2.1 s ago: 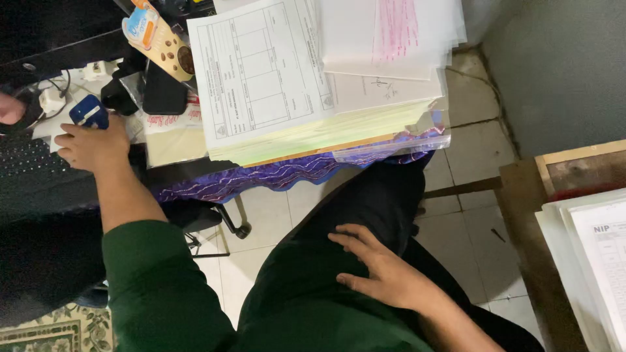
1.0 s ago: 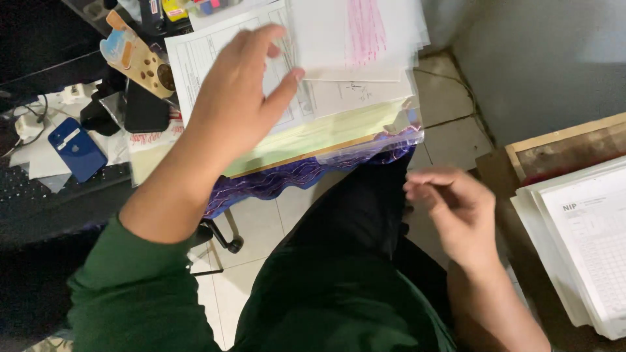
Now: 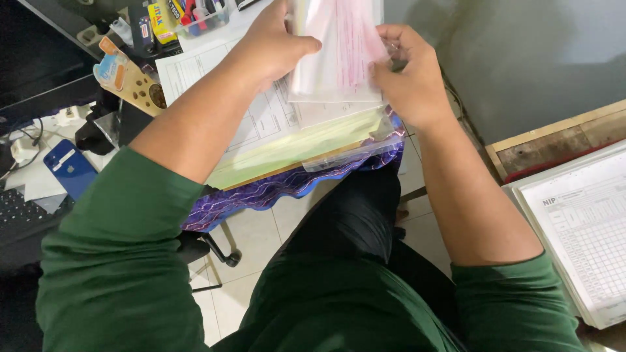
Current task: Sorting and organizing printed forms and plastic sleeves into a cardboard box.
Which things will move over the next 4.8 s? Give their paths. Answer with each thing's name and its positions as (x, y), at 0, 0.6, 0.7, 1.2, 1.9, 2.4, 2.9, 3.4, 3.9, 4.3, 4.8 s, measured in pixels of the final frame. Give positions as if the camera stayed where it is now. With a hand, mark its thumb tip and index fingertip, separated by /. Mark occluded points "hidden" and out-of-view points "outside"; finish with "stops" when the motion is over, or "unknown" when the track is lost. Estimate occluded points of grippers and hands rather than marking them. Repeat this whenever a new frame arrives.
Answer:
bundle of clear plastic sleeves: (338, 47) (350, 51) (350, 51) (347, 61) (347, 65) (355, 66) (270, 85) (83, 111) (266, 104) (411, 131) (463, 120)
stack of white floral invitation cards: (337, 110) (337, 110) (337, 110) (337, 110) (337, 110) (337, 110) (337, 110) (337, 110) (390, 73) (518, 80) outside
left hand: (317, 45)/(307, 18) (318, 67)/(309, 8) (319, 70)/(308, 9) (318, 78)/(309, 23) (323, 81)/(306, 21) (332, 73)/outside (226, 92)/(185, 17) (46, 151)/(43, 148) (256, 139)/(211, 77) (380, 170)/(358, 102) (439, 152)/(419, 97)
right hand: (376, 67)/(372, 34) (383, 45)/(392, 29) (381, 54)/(392, 25) (372, 56)/(381, 13) (363, 61)/(376, 14) (371, 59)/(384, 18) (390, 42)/outside (396, 44)/(388, 44) (404, 83)/(394, 68) (500, 162)/(499, 107) outside

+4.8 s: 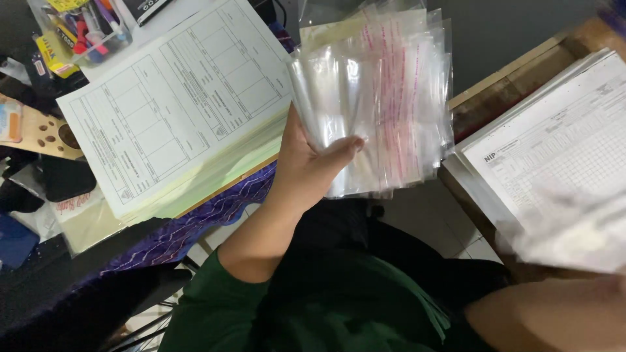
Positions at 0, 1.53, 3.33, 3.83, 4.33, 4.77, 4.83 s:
bundle of clear plastic sleeves: (374, 103) outside hidden hidden hidden hidden hidden
stack of white floral invitation cards: (572, 235) (138, 176) hidden hidden hidden hidden hidden
left hand: (359, 139)/(329, 87) (111, 228)/(40, 187) unknown
right hand: (571, 228)/(562, 204) (310, 240)/(305, 154) (447, 226)/(430, 201) (549, 312)/(548, 283) outside outside outside/(588, 350)

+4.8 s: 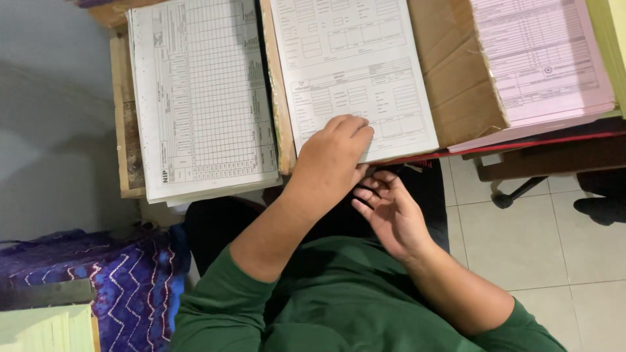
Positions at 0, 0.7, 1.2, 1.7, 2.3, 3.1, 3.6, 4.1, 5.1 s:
stack of white docket forms: (350, 68) (353, 62) (349, 52) (356, 61) (371, 74) (260, 144) (84, 207) (90, 171) outside
left hand: (360, 164)/(368, 137) (365, 159)/(368, 139) (363, 148)/(366, 135) (362, 176)/(371, 137) (351, 219)/(355, 154) (233, 310)/(219, 243) outside/(71, 344) outside outside
right hand: (382, 196)/(377, 176) (390, 200)/(379, 187) (401, 162)/(389, 130) (381, 127)/(376, 135) (396, 181)/(437, 135) (239, 303)/(204, 275) (131, 349)/outside (189, 300)/(139, 254) (35, 312)/(22, 301)

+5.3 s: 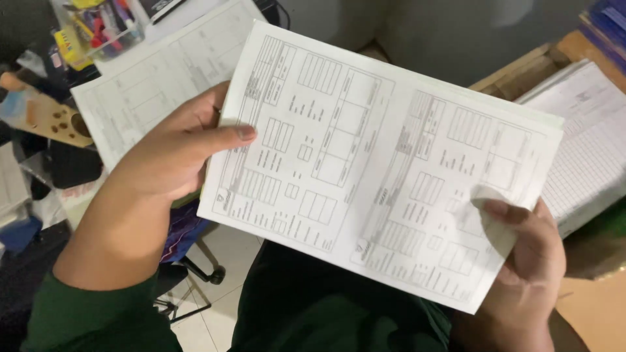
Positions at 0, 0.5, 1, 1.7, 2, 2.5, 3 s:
stack of white docket forms: (383, 166) outside outside outside outside outside outside
left hand: (252, 138)/(268, 107) (557, 255)/(582, 214) outside outside outside outside outside
right hand: (499, 219)/(490, 171) outside outside outside outside outside outside

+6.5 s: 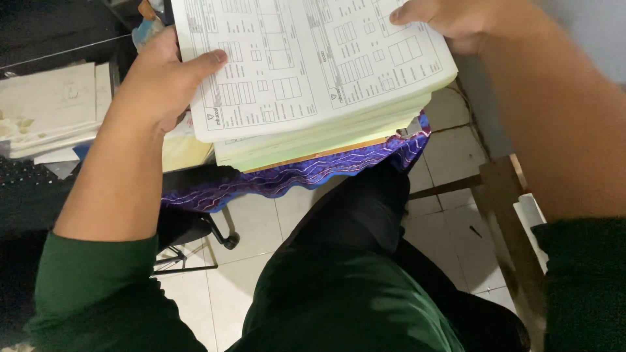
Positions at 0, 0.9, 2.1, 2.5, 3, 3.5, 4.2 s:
stack of white docket forms: (313, 54) (299, 67) (309, 70) (309, 70) hidden hidden hidden
left hand: (222, 55)/(224, 32) (210, 66)/(206, 57) (157, 115)/(157, 120) (498, 260)/(501, 257) (577, 195)/(564, 195) (579, 190)/(553, 191) (573, 185)/(555, 191)

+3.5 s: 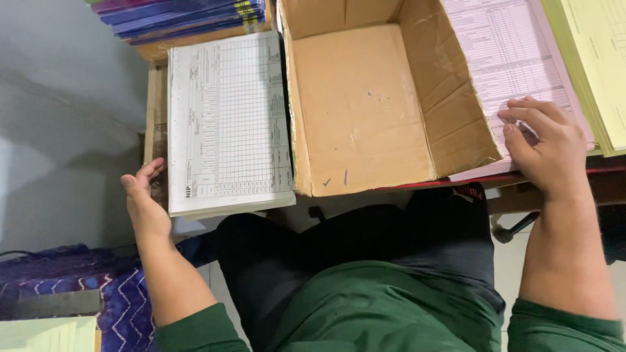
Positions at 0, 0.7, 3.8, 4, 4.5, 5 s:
yellow printed form: hidden hidden (393, 90) (384, 86) (363, 93) (364, 93)
left hand: (124, 178)/(162, 159) (132, 167)/(163, 155) (278, 195)/(266, 157) (277, 195)/(265, 156) (269, 182)/(264, 161) (273, 176)/(267, 153)
right hand: (512, 124)/(504, 113) (509, 116)/(503, 103) (398, 126)/(365, 113) (383, 154)/(367, 146) (374, 184)/(349, 156) (375, 169)/(353, 149)

